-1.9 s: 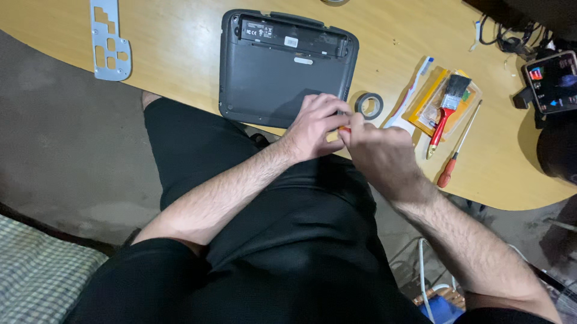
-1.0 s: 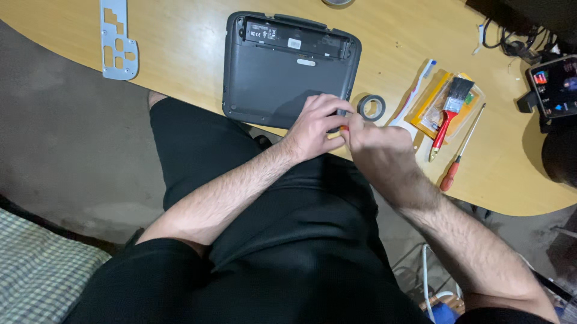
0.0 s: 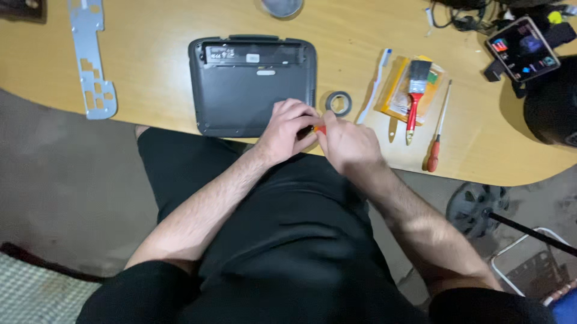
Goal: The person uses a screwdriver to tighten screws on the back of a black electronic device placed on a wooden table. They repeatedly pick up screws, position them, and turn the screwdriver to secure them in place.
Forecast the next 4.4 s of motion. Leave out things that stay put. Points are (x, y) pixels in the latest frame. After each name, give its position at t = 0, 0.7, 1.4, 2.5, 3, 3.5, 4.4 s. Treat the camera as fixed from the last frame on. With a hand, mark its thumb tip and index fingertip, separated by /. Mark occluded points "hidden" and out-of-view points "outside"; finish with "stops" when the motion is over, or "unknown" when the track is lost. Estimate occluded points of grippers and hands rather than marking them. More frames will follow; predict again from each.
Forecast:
orange-handled screwdriver: (320, 130) (370, 121) (362, 108) (283, 131) (293, 143) (290, 146) (254, 132)
tiny metal screw: hidden hidden hidden (258, 153) (265, 156) (269, 157) (227, 142)
left hand: (323, 131)/(320, 125) (302, 132)/(310, 128) (267, 139)/(272, 138) (259, 157)/(258, 152) (265, 158)/(264, 158) (267, 160)/(265, 160) (223, 152)/(212, 142)
right hand: (320, 133)/(327, 128) (359, 119)/(370, 116) (352, 106)/(366, 102) (275, 132)/(284, 121) (278, 146)/(290, 137) (277, 152)/(285, 141) (243, 135)/(254, 124)

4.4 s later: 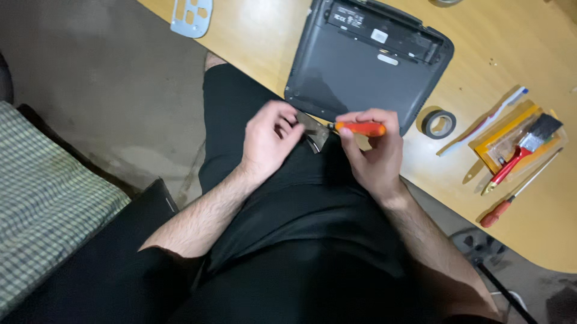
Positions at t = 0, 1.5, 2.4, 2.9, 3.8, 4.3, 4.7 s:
orange-handled screwdriver: (357, 129) (313, 101) (296, 99) (296, 97) (293, 97) (295, 98) hidden
tiny metal screw: (322, 126) (298, 99) (295, 98) hidden hidden hidden hidden
left hand: (299, 126)/(294, 112) (293, 107)/(290, 89) (294, 105)/(289, 88) (292, 104)/(294, 75) (294, 105)/(293, 79) (294, 105)/(294, 78) (300, 100)/(295, 93)
right hand: (343, 126)/(361, 120) (300, 100)/(312, 93) (301, 104)/(329, 107) (303, 106)/(324, 98) (300, 98)/(326, 100) (301, 101)/(324, 102) (295, 100)/(324, 101)

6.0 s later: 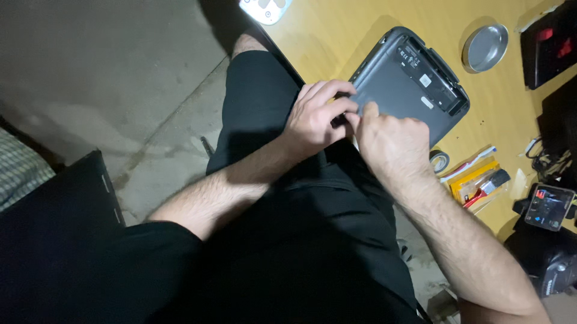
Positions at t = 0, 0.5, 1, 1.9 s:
orange-handled screwdriver: hidden (354, 114) (356, 114) (370, 126)
left hand: (355, 114)/(356, 113) (353, 121)/(350, 115) (354, 117)/(351, 116) (337, 122)/(345, 93)

